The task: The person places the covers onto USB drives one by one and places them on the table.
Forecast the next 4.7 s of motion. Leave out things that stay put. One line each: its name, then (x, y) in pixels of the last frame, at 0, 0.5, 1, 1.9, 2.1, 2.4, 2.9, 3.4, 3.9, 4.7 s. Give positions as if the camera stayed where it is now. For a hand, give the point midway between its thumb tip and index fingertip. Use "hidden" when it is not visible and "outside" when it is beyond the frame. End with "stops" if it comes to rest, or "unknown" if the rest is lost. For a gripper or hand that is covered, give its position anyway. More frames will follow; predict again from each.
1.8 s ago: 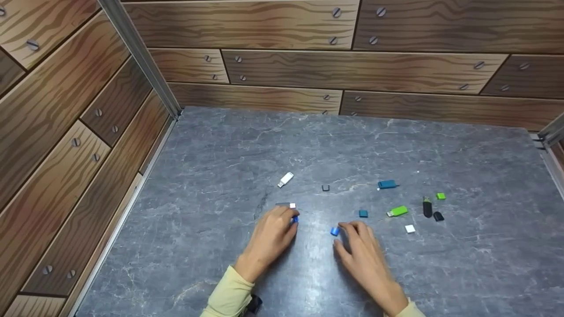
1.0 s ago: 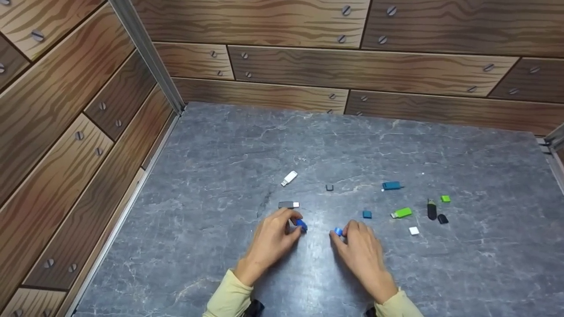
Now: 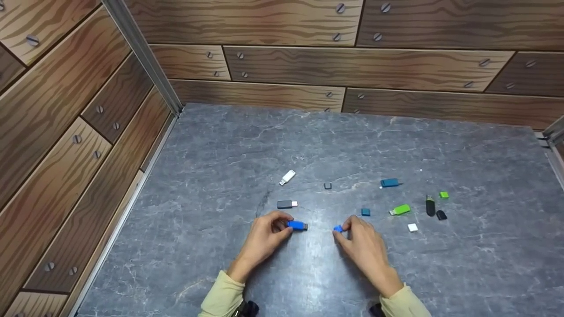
blue USB drive: (297, 225) (298, 227) (299, 228) (301, 228) (303, 230) (308, 233) (314, 238) (317, 241) stops
blue USB cap: (337, 229) (339, 232) (339, 232) (340, 235) (340, 237) (339, 240) (338, 240) (335, 244) stops
left hand: (300, 227) (301, 229) (302, 229) (304, 230) (306, 231) (310, 236) (315, 241) (318, 244) stops
right hand: (346, 234) (345, 236) (344, 236) (347, 239) (346, 242) (346, 244) (344, 245) (341, 248) stops

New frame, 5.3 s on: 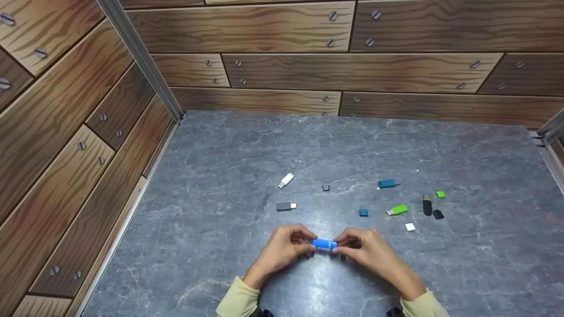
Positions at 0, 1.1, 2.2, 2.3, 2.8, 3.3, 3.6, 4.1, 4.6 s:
left hand: (323, 246) (326, 246) (326, 249) (325, 249) (325, 247) (302, 228) (292, 219) (285, 213) (286, 210)
right hand: (340, 249) (340, 248) (341, 251) (341, 252) (341, 252) (341, 252) (341, 252) (339, 249) (340, 226)

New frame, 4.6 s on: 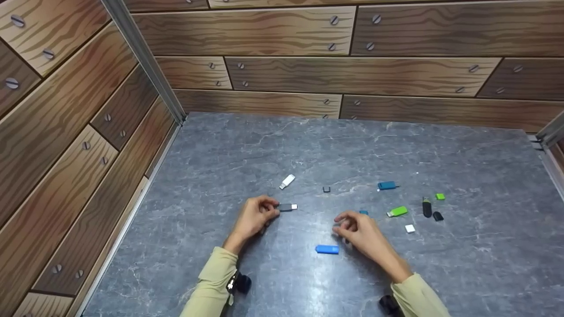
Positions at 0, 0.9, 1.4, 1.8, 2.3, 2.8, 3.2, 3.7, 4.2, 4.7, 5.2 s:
gray USB drive: (287, 207) (287, 207) (287, 207) (287, 207) (287, 207) (287, 207) (287, 207) (287, 206) (285, 205) (292, 210) (299, 212)
gray USB cap: (326, 189) (326, 189) (326, 189) (326, 188) (327, 189) (328, 188) (327, 189) (326, 193) (324, 198) (320, 205) (321, 210)
left hand: (287, 211) (288, 211) (288, 212) (288, 212) (288, 212) (289, 212) (288, 212) (289, 211) (288, 210) (293, 214) (300, 216)
right hand: (341, 227) (337, 198) (332, 195) (333, 194) (335, 192) (334, 192) (333, 193) (330, 198) (330, 203) (326, 210) (329, 214)

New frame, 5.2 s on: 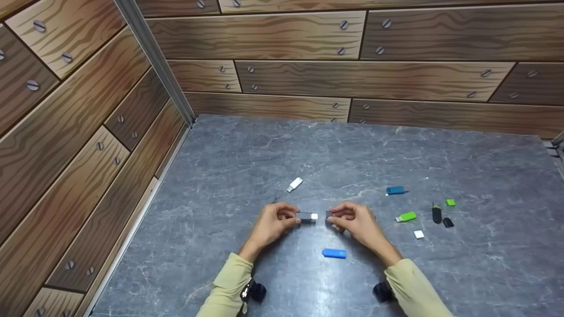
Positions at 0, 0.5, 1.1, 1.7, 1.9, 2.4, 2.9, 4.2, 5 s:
gray USB drive: (306, 216) (308, 218) (313, 219) (315, 220) (315, 221) (317, 222) (319, 222) (331, 237) (332, 239)
gray USB cap: (329, 214) (329, 217) (327, 219) (327, 221) (327, 222) (328, 223) (329, 223) (343, 238) (342, 240)
left hand: (307, 220) (310, 221) (313, 222) (316, 224) (317, 225) (318, 226) (320, 227) (333, 240) (333, 242)
right hand: (336, 218) (335, 220) (334, 224) (333, 225) (333, 225) (334, 226) (335, 226) (348, 241) (348, 244)

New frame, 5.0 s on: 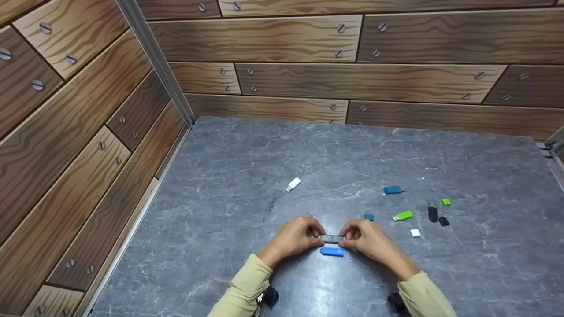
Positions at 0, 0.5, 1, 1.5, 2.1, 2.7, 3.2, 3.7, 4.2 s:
left hand: (331, 240) (330, 234) (322, 226) (318, 221) (300, 196) (292, 187) (293, 184) (295, 184) (301, 186)
right hand: (346, 242) (345, 241) (350, 237) (362, 236) (373, 237) (397, 237) (418, 239) (425, 236) (423, 235)

